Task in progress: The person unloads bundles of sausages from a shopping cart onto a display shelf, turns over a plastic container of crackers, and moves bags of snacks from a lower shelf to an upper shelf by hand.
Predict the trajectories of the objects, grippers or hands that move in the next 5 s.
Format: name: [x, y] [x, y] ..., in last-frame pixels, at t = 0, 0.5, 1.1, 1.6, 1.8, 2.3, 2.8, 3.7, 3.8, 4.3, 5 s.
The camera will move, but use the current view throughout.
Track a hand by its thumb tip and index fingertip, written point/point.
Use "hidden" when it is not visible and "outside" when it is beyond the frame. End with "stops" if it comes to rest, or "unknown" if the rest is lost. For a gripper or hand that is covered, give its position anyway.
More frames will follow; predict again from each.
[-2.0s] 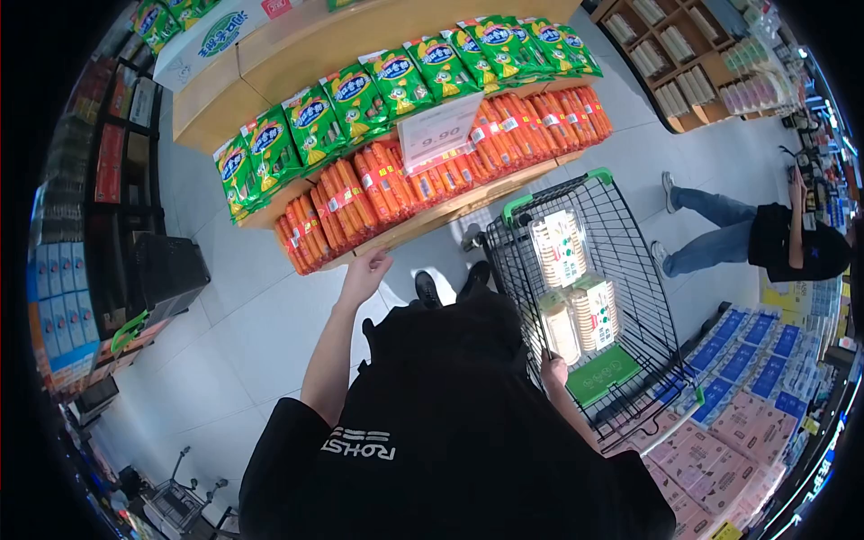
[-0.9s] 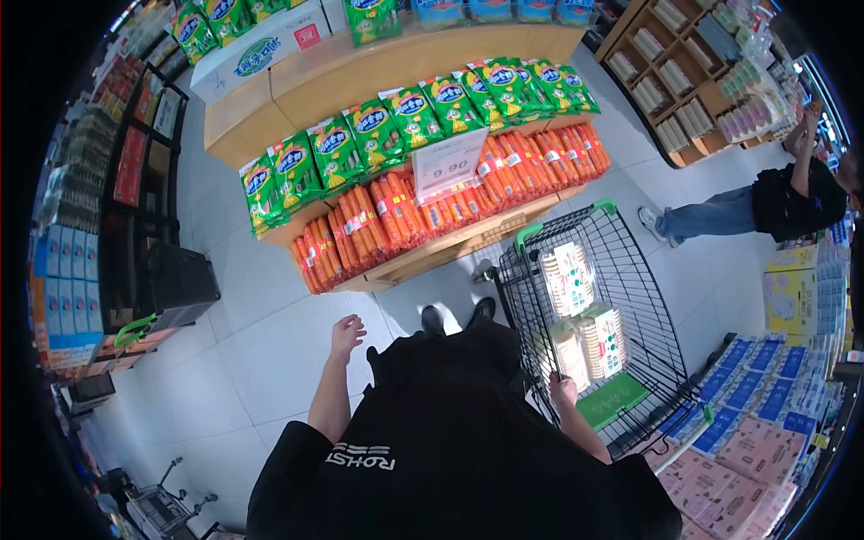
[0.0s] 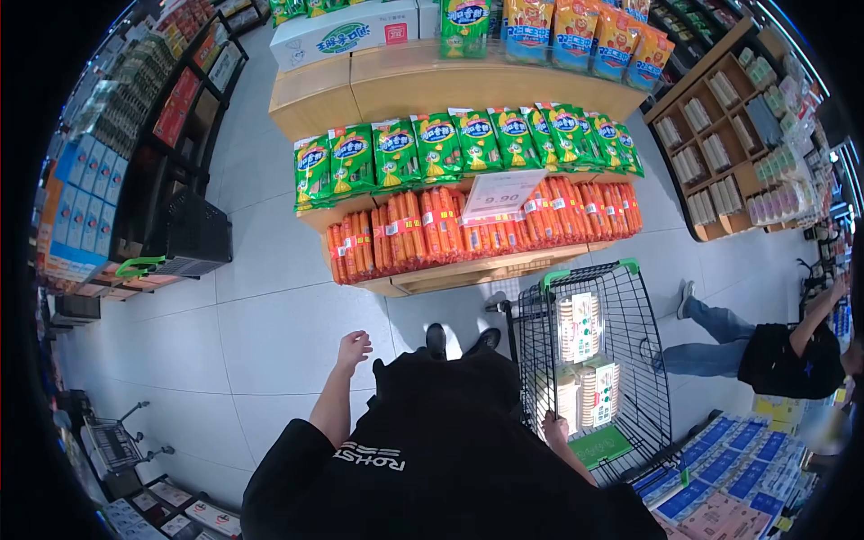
green snack bag: [567, 135] [567, 135] [567, 135] [567, 135] [567, 135] [571, 131] [564, 133] [499, 95] [489, 104] [417, 143] [449, 131]
left hand: [367, 336]/[366, 334] [364, 319]/[365, 317] [408, 243]/[386, 224] [426, 240]/[400, 216] [413, 236]/[395, 220] [431, 207]/[428, 203] [414, 178]/[413, 176] [496, 114]/[474, 98] [487, 124]/[466, 107] [419, 114]/[449, 127] [433, 144]/[435, 135]
right hand: [548, 413]/[545, 423] [544, 421]/[545, 423] [536, 339]/[543, 336] [536, 322]/[542, 317] [544, 282]/[543, 282] [573, 133]/[593, 125] [563, 131]/[573, 130] [494, 99]/[497, 84] [485, 105]/[488, 93] [438, 135]/[454, 95] [456, 102]/[453, 94]

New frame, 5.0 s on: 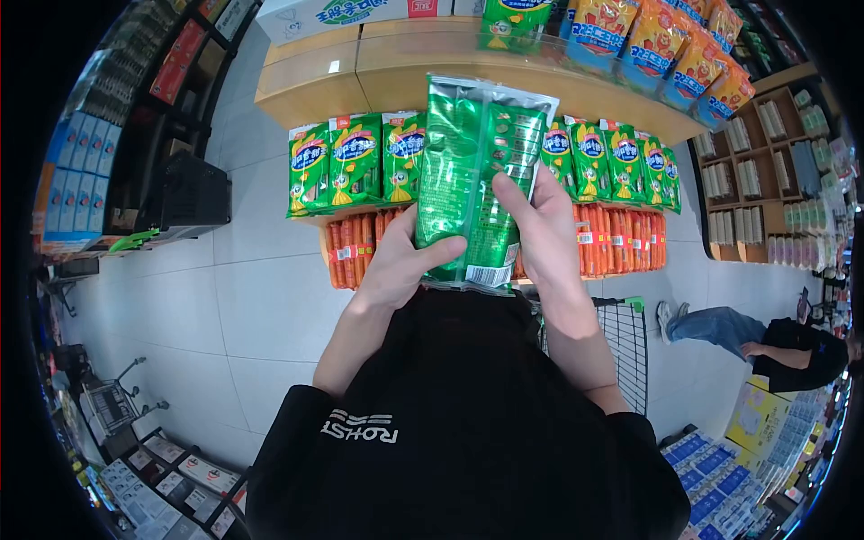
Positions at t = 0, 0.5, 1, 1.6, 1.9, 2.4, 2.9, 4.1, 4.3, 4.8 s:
green snack bag: [479, 185] [472, 183] [478, 171] [486, 163] [491, 173] [560, 58] outside outside outside outside
left hand: [456, 235]/[461, 202] [465, 234]/[464, 197] [466, 219]/[465, 182] [471, 197]/[477, 176] [438, 191]/[486, 177] [473, 70]/[484, 75] [513, 5]/[499, 2] [508, 8]/[480, 23] [501, 13]/[475, 28] [498, 13]/[478, 14]
right hand: [498, 177]/[495, 152] [507, 165]/[498, 141] [498, 195]/[497, 147] [514, 184]/[514, 133] [545, 168]/[510, 132] [566, 60]/[564, 50] outside [533, 6]/[546, 9] [527, 6]/[550, 12] [545, 12]/[569, 12]

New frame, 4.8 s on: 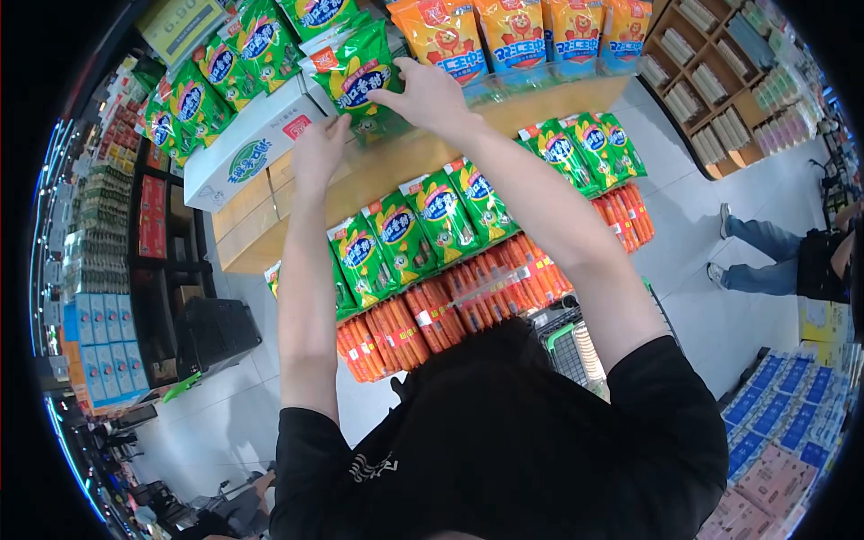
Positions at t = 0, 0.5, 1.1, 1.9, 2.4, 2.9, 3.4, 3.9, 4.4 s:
green snack bag: [562, 157] [562, 157] [562, 157] [554, 161] [566, 165] [468, 239] [396, 278] [362, 309] [353, 323]
left hand: [346, 117]/[336, 122] [427, 264]/[429, 258] [464, 222]/[458, 215] [531, 183]/[520, 177] [539, 176]/[530, 177] [460, 229]/[449, 203] [398, 342]/[379, 302] [358, 370]/[341, 332] [352, 379]/[336, 340]
right hand: [372, 98]/[402, 72] [518, 211]/[515, 208] [506, 214]/[510, 210] [550, 184]/[576, 148] [585, 156]/[556, 169] [533, 273]/[499, 250] [419, 359]/[412, 312] [374, 375]/[370, 338] [371, 392]/[365, 360]

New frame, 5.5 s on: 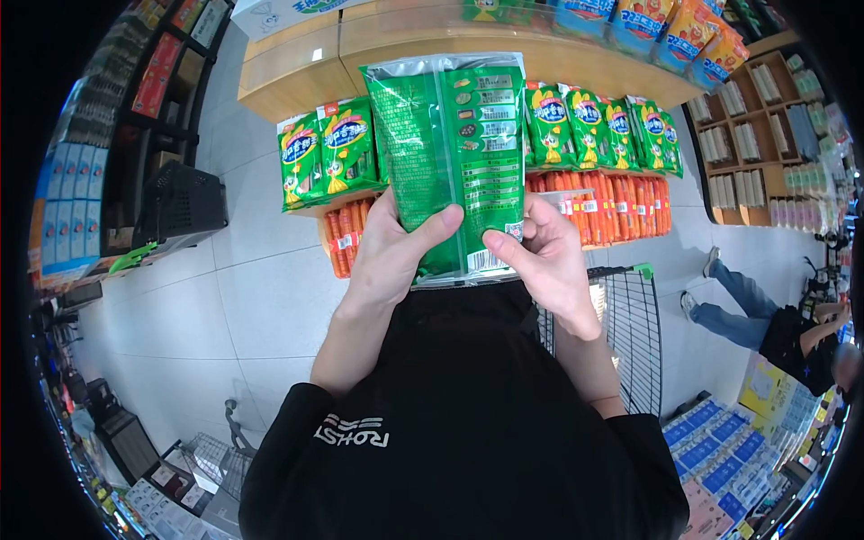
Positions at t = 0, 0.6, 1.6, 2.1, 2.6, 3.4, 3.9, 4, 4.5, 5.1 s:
green snack bag: [452, 169] [469, 178] [452, 181] [454, 209] [448, 195] [440, 150] [429, 144] [424, 136] outside outside
left hand: [458, 211]/[448, 171] [436, 197]/[455, 179] [448, 202]/[437, 167] [404, 173]/[426, 153] [414, 156]/[405, 125] [429, 179]/[420, 137] [418, 164]/[412, 138] [411, 159]/[405, 135] outside outside
right hand: [489, 237]/[489, 202] [480, 239]/[477, 197] [473, 230]/[470, 191] [492, 205]/[471, 171] [467, 179]/[427, 169] [467, 161]/[466, 135] [446, 172]/[450, 136] [440, 163]/[444, 130] outside outside

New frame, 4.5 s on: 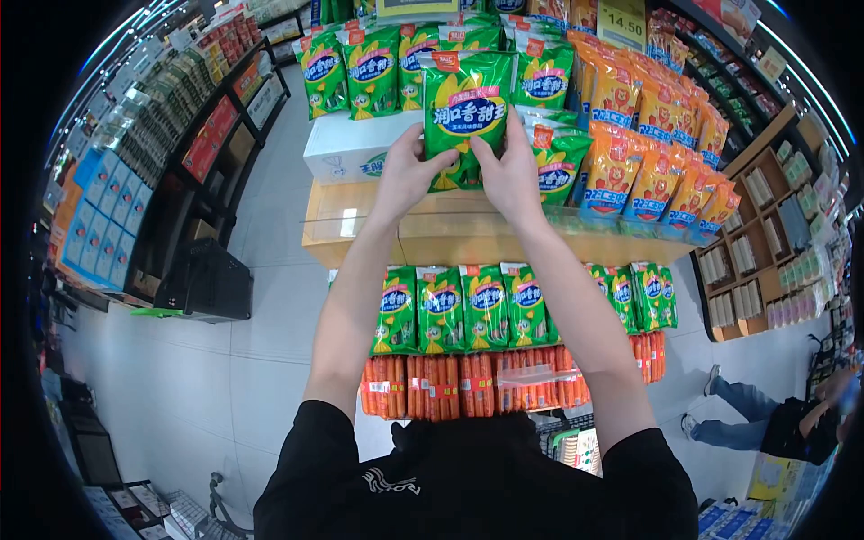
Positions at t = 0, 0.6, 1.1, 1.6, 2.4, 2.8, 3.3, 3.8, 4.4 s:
green snack bag: [466, 117] [471, 69] [475, 73] [480, 78] [475, 96] stops
green snack bag: [598, 290] [598, 290] [598, 290] [598, 290] [598, 290] [589, 297] [605, 293] [598, 309] [538, 341]
left hand: [455, 155]/[444, 131] [461, 97]/[456, 89] [460, 103]/[453, 93] [467, 115]/[443, 101] [508, 354]/[503, 341] [583, 319]/[575, 309] [592, 303]/[581, 301] [613, 304]/[613, 296] [554, 396]/[543, 359]
right hand: [475, 142]/[501, 110] [465, 110]/[481, 82] [468, 118]/[478, 90] [468, 164]/[474, 141] [610, 326]/[616, 317] [584, 316]/[612, 295] [619, 309]/[612, 302] [623, 357]/[612, 337] [551, 410]/[555, 381]

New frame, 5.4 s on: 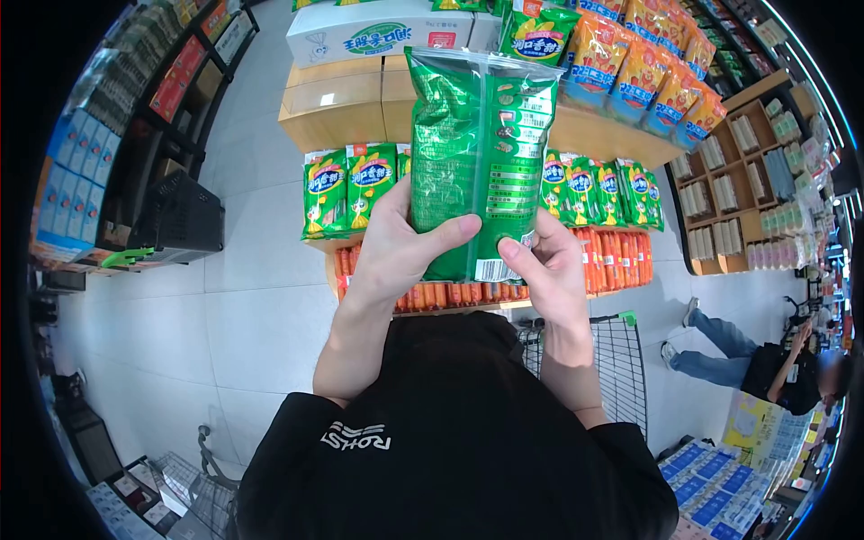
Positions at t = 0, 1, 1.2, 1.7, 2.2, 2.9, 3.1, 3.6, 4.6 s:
green snack bag: [479, 165] [518, 162] [524, 159] [512, 168] [511, 177] [515, 172] [507, 165] [522, 146] [445, 44]
left hand: [477, 220]/[461, 176] [515, 217]/[499, 171] [520, 213]/[501, 165] [506, 218]/[493, 177] [496, 207]/[489, 180] [490, 183]/[495, 173] [487, 175]/[489, 164] [502, 197]/[451, 135] [448, 77]/[430, 51]
right hand: [500, 245]/[496, 209] [539, 207]/[529, 191] [541, 203]/[531, 187] [533, 213]/[525, 199] [530, 218]/[522, 199] [534, 214]/[527, 192] [517, 230]/[518, 194] [516, 210]/[523, 179] [463, 86]/[459, 78]

